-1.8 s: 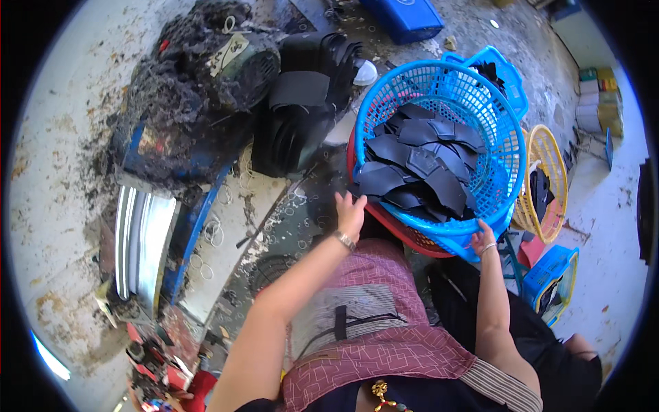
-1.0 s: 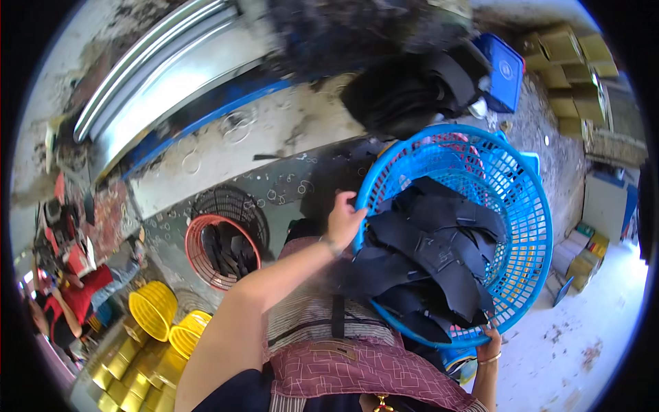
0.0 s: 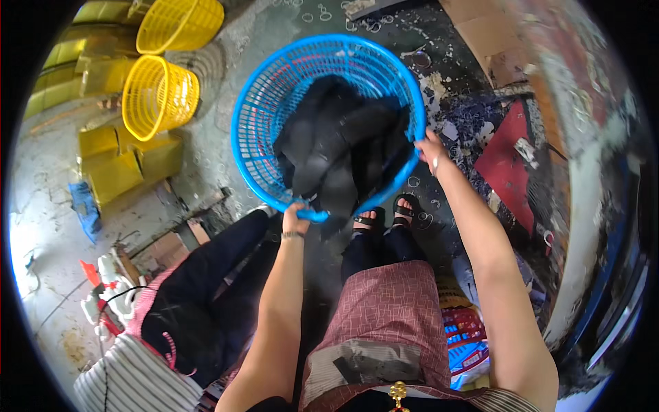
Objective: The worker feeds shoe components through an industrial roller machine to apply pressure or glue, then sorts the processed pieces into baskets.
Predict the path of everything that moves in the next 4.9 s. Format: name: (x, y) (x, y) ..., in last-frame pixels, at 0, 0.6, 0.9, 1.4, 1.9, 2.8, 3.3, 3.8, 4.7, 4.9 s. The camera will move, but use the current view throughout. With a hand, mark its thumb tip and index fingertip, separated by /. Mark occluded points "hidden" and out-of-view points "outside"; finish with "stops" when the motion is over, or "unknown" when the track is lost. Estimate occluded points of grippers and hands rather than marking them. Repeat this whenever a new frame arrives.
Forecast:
round blue basket of black pieces: (328, 129) (317, 103) (315, 92) stops
rectangular blue basket: (465, 345) (458, 366) (455, 374) (450, 386) (432, 377) hidden hidden hidden hidden hidden
left hand: (303, 204)/(298, 199) (319, 140)/(329, 143) (332, 152)/(336, 155) (412, 253)/(402, 266) (470, 352)/(462, 350) unknown
right hand: (416, 140)/(416, 133) (385, 81)/(393, 70) (407, 142)/(419, 129) (431, 362)/(439, 365) (378, 388)/(375, 382) unknown

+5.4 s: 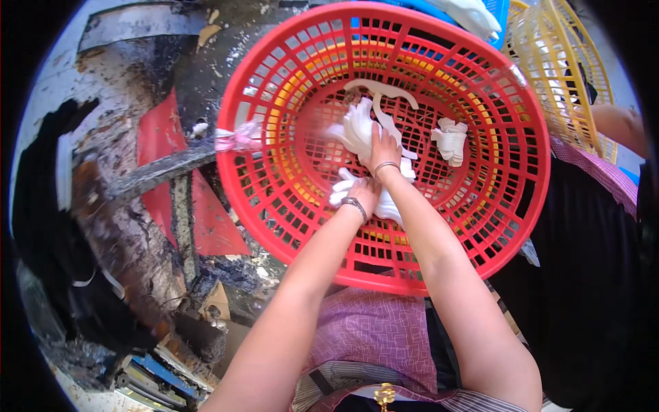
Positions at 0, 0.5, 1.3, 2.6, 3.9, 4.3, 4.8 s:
large bundle of white foam strips: (371, 198) (393, 306) outside outside outside (197, 405) outside
bundle of white foam strips: (366, 134) (453, 174) (184, 373) (172, 385) (172, 385) (170, 368) (158, 407)
left hand: (371, 208)/(376, 185) (362, 325)/(361, 269) outside/(227, 411) (227, 408)/(221, 404) (214, 397)/(216, 397) (210, 395)/(207, 384) (193, 397)/(185, 392)
right hand: (367, 160)/(380, 126) (467, 186)/(445, 166) (196, 377)/(165, 355) (214, 410)/(212, 406) outside (191, 375)/(186, 345) (189, 399)/(177, 394)

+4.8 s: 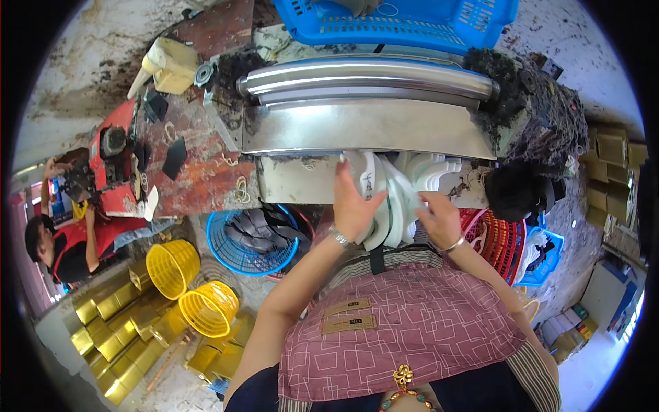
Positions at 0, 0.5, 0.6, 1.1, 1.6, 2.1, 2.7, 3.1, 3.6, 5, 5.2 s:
three white foam strips, one marked: hidden hidden hidden (253, 192) (251, 171) (251, 193) (349, 178) (350, 184) (377, 194) (389, 71) (393, 84)
left hand: (380, 194)/(347, 164) (350, 203)/(347, 188) (352, 201)/(348, 186) (263, 188)/(267, 188) (237, 155)/(248, 152) (262, 180)/(268, 181) (342, 195)/(328, 178) (342, 215)/(342, 202) (366, 203)/(370, 195) (358, 51)/(407, 77) (398, 101)/(411, 108)
right hand: (419, 209)/(426, 198) (409, 195)/(414, 186) (469, 177)/(471, 173) (505, 156)/(486, 154) (499, 163)/(482, 157) (498, 161)/(482, 156) (444, 175)/(444, 168) (350, 204)/(351, 191) (373, 180)/(373, 177) (394, 107)/(389, 95) (401, 141)/(394, 133)

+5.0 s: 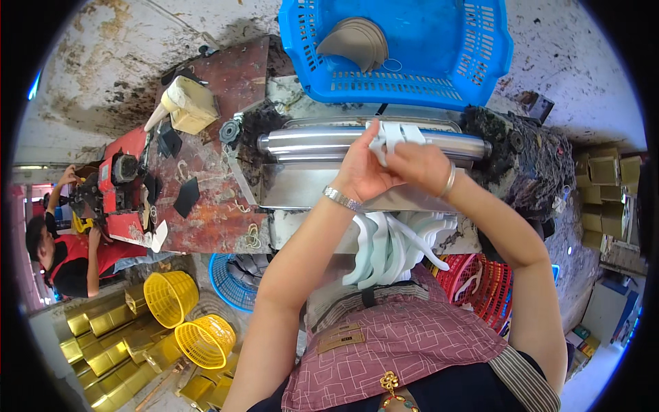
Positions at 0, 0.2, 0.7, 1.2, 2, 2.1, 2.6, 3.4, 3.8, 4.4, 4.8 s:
three white foam strips, one marked: (395, 139) (397, 150) (396, 181) (395, 173) (453, 64) (446, 63) stops
three curved white foam strips: hidden hidden hidden hidden (345, 242) (335, 248) (370, 254) (385, 307) (387, 256) (394, 240) (400, 227)
left hand: (369, 121)/(410, 143) (401, 166)/(413, 171) (396, 189)/(407, 196) (366, 236)/(355, 230) (349, 257)/(345, 248) (337, 268)/(336, 256) (363, 247)/(385, 239) (369, 266)/(389, 272) (373, 261)/(382, 256) (379, 255)/(376, 239) (402, 234)/(406, 223)
right hand: (398, 172)/(394, 162) (404, 203)/(398, 197) (403, 226)/(400, 214) (358, 121)/(366, 91) (436, 36)/(442, 25) (433, 33)/(438, 22) (381, 230)/(379, 222) (386, 316)/(369, 315) (393, 263)/(388, 246) (404, 234)/(400, 216) (409, 200)/(423, 183)

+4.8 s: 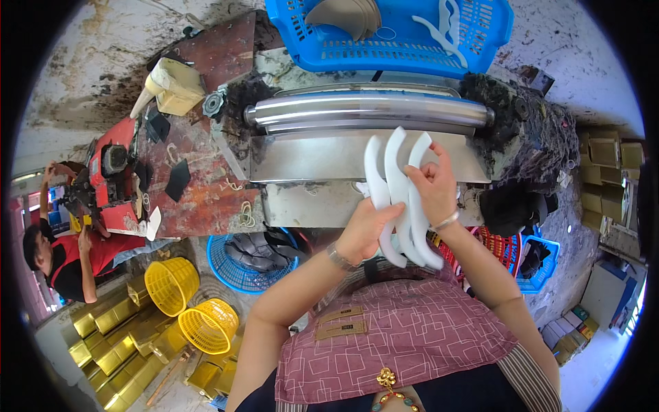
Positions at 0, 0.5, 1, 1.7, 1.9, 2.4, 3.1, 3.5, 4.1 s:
three curved white foam strips: (399, 198) (394, 163) (384, 96) (386, 165) (381, 153) (372, 104) (375, 76) (378, 58) (385, 49)
left hand: (402, 205)/(406, 193) (390, 165)/(395, 164) (370, 98)/(416, 120) (395, 185)/(409, 185) (381, 158)/(400, 159) (371, 189)/(383, 189) (391, 154)/(389, 144) (405, 72)/(385, 49) (381, 146)/(384, 148)
right hand: (408, 168)/(423, 151) (396, 94)/(405, 74) (386, 103)/(393, 96) (390, 209)/(397, 203) (389, 188)/(395, 178) (404, 91)/(412, 70) (388, 77)/(397, 86) (400, 11)/(397, 28) (372, 49)/(372, 20)

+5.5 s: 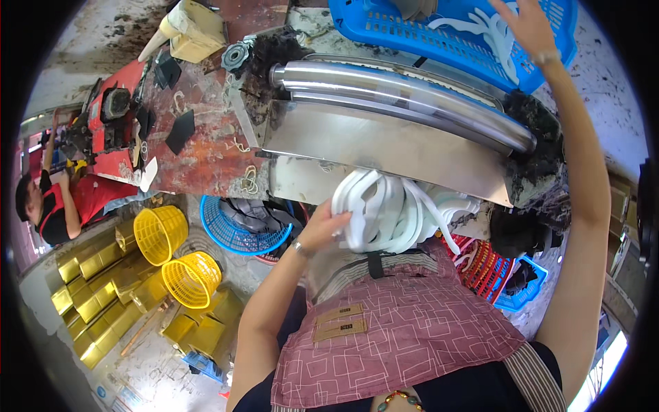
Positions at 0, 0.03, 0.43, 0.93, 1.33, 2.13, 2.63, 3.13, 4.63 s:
three curved white foam strips: (355, 206) (353, 203) (356, 208) (343, 203) (394, 196) (415, 147) (428, 98) (427, 191) (441, 31)
left hand: (355, 219)/(358, 202) (353, 219)/(357, 201) (356, 226)/(367, 213) (348, 220)/(349, 205) (399, 199)/(406, 193) (402, 122)/(403, 147) (404, 75)/(438, 104) (413, 203)/(425, 211) (426, 42)/(418, 33)
right hand: (493, 13)/outside (491, 28)/(495, 6) (370, 220)/(373, 211) (377, 208)/(378, 196) (408, 195)/(416, 171) (408, 70)/(416, 61) (428, 133)/(422, 120) (421, 240)/(411, 233) (432, 35)/(430, 20)

